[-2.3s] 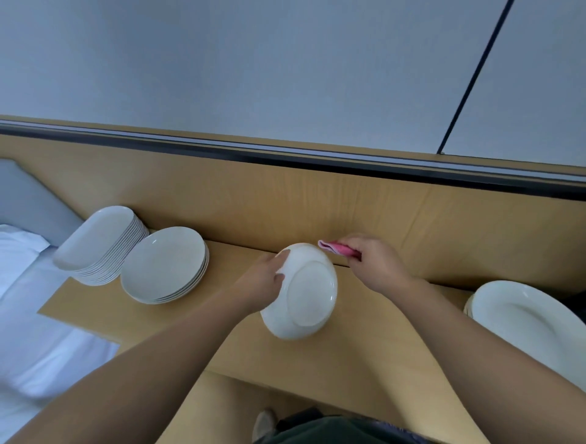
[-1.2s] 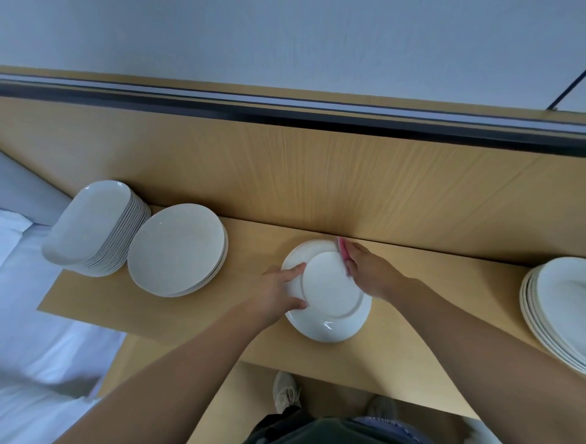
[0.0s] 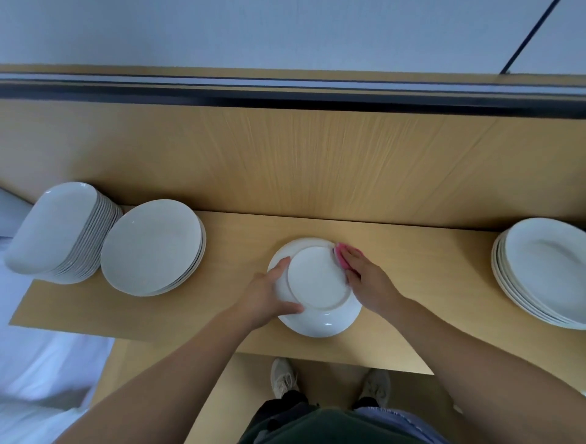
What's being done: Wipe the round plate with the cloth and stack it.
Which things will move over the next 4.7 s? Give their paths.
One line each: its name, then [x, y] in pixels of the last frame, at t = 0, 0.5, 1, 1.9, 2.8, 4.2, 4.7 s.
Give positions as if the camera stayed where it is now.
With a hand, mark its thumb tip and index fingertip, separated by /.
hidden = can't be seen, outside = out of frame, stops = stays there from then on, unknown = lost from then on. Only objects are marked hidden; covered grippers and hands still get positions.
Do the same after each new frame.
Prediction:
pink cloth: [344, 255] [331, 242] [358, 268] [314, 249] [327, 244] [409, 243] [397, 235]
round white plate: [315, 287] [312, 277] [319, 274] [321, 273] [322, 270] [395, 275] [341, 247]
left hand: [302, 305]/[287, 254] [300, 295]/[283, 250] [309, 288]/[289, 251] [309, 288]/[291, 247] [313, 285]/[293, 247] [359, 254]/[351, 235] [307, 253]/[305, 239]
right hand: [349, 269]/[338, 248] [336, 250]/[325, 232] [361, 284]/[357, 261] [312, 266]/[302, 248] [336, 253]/[319, 232] [420, 254]/[402, 237] [412, 246]/[391, 228]

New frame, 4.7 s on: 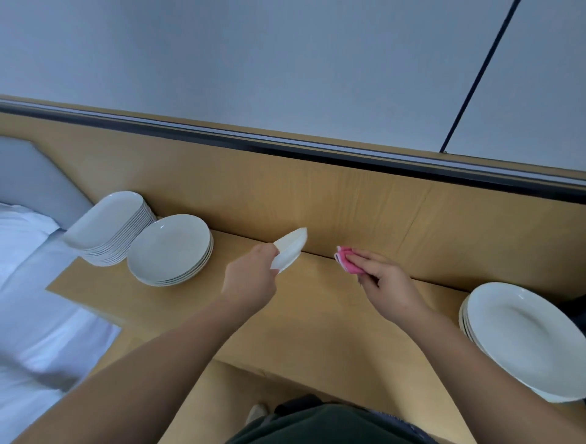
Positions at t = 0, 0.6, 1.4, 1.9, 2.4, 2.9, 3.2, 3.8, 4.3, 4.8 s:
pink cloth: [348, 261] [260, 250] [236, 249] [248, 253] [409, 287] [539, 347] [549, 344] [572, 345] [478, 295] [345, 278]
round white plate: [287, 250] [188, 246] [174, 250] [168, 251] stops
round white plate: [530, 338] [530, 338] [530, 338] [530, 338] [530, 338] [515, 332] [513, 337] [514, 330] [431, 310] [319, 303]
left hand: [274, 262]/[275, 252] [164, 292]/[173, 278] [155, 293]/[171, 276] [179, 270]/[181, 260] [342, 266]/[346, 258] [475, 307]/[464, 287] [463, 306]/[464, 283] [481, 301]/[479, 287] [398, 279]/[408, 268] [283, 284]/[294, 262]
right hand: [361, 273]/[343, 253] [274, 259]/[252, 244] [249, 257]/[229, 245] [262, 262]/[243, 248] [418, 303]/[402, 278] [545, 362]/[535, 336] [556, 357]/[543, 332] [580, 360]/[565, 331] [490, 312]/[473, 286] [355, 289]/[340, 271]

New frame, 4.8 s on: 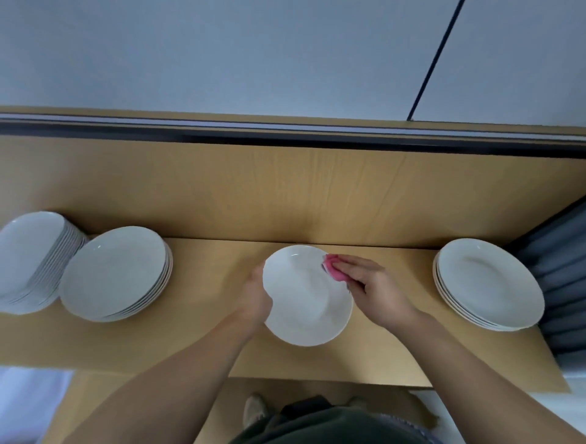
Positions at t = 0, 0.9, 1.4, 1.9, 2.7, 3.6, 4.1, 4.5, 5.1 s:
pink cloth: [334, 267] [274, 271] [255, 295] [276, 333] [274, 274] [302, 325] [309, 321] [341, 293] [351, 274]
round white plate: [307, 295] [297, 306] [298, 305] [295, 304] [298, 305] [294, 301] [289, 299] [283, 297] [279, 282]
left hand: [267, 285]/[273, 259] [258, 325]/[250, 278] [253, 323]/[244, 275] [252, 324]/[243, 274] [261, 328]/[263, 308] [260, 329]/[257, 316] [266, 342]/[266, 316] [311, 340]/[309, 313] [292, 321]/[308, 293]
right hand: [345, 276]/[328, 261] [284, 281]/[272, 268] [254, 324]/[244, 301] [292, 335]/[270, 339] [295, 287]/[268, 271] [324, 345]/[300, 331] [322, 320]/[298, 321] [351, 294]/[325, 287] [359, 273]/[333, 265]

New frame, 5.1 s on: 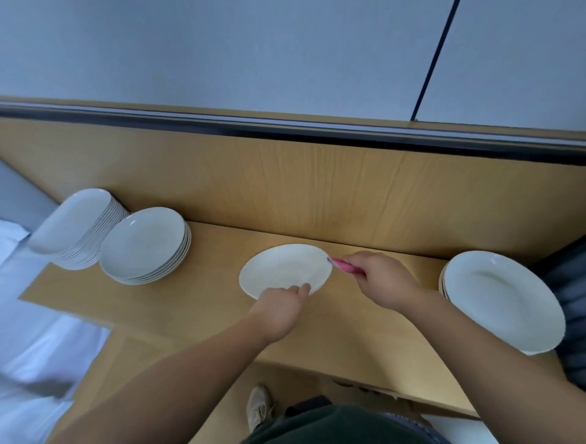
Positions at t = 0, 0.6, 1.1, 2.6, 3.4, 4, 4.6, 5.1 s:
pink cloth: [345, 266] [340, 226] [266, 206] [255, 239] [281, 261] [285, 265] [273, 250] [257, 273]
round white plate: [286, 271] [301, 255] [237, 244] [241, 271] [246, 281] [246, 276] [255, 271] [256, 271]
left hand: [284, 303]/[304, 280] [291, 248]/[292, 225] [223, 225]/[220, 201] [225, 279]/[224, 242] [230, 292]/[227, 253] [231, 283]/[225, 251] [243, 282]/[235, 249] [245, 280]/[236, 249]
right hand: [354, 266]/[329, 255] [351, 233]/[329, 222] [270, 206]/[261, 210] [267, 245]/[244, 235] [286, 271]/[278, 253] [286, 280]/[279, 256] [273, 263]/[267, 243] [263, 289]/[248, 275]

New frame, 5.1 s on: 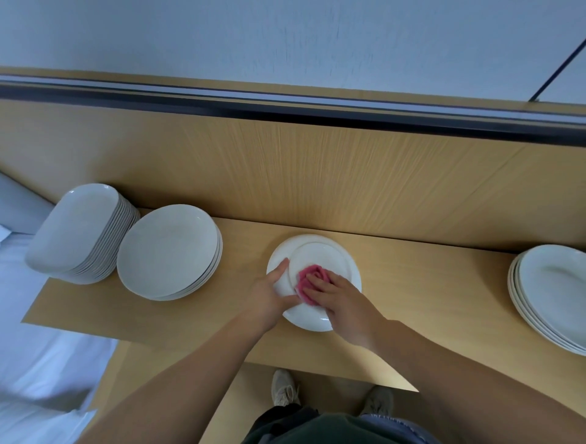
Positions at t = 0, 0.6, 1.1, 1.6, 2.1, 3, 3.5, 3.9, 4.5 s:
pink cloth: [311, 283] [321, 253] [361, 265] [427, 244] [465, 259] [309, 272] [269, 272] [260, 271] [301, 264]
round white plate: [314, 282] [315, 280] [328, 270] [357, 261] [339, 252] [189, 255] [170, 252] [175, 247] [166, 246]
left hand: [304, 295]/[285, 256] [305, 293]/[289, 253] [319, 282]/[302, 242] [367, 265]/[350, 236] [360, 293]/[371, 272] [179, 310]/[193, 306] [154, 308]/[167, 300] [175, 288]/[185, 278] [232, 268]/[231, 251]
right hand: [321, 301]/[300, 285] [327, 266]/[310, 244] [374, 272]/[352, 265] [440, 259]/[419, 240] [479, 275]/[459, 256] [334, 281]/[303, 269] [290, 281]/[260, 269] [282, 281]/[252, 267] [321, 275]/[291, 262]

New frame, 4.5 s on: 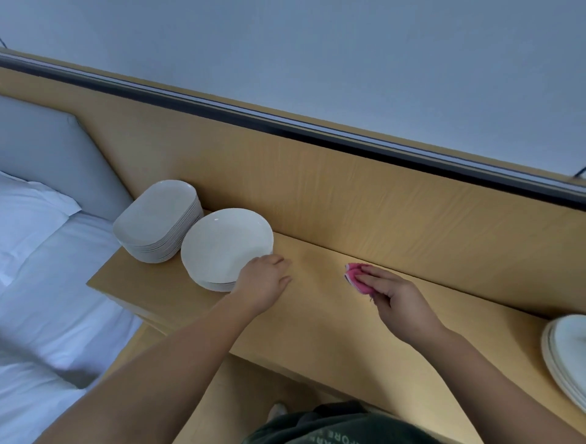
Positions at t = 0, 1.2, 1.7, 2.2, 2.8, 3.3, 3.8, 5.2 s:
pink cloth: [359, 278] outside outside outside [539, 324] [434, 302] [400, 288] [377, 293]
round white plate: [572, 357] outside outside [585, 368] [442, 335] [384, 325] stops
left hand: [292, 271]/[291, 257] [579, 346]/[561, 319] [555, 332]/[549, 320] [556, 329]/[562, 322] [409, 307]/[412, 296] [348, 303]/[352, 294] [358, 322]/[350, 288] [359, 335]/[362, 308]
right hand: [375, 292]/[352, 275] outside outside outside [550, 343]/[534, 314] [446, 315]/[428, 294] [416, 303]/[396, 282] [396, 308]/[370, 296]

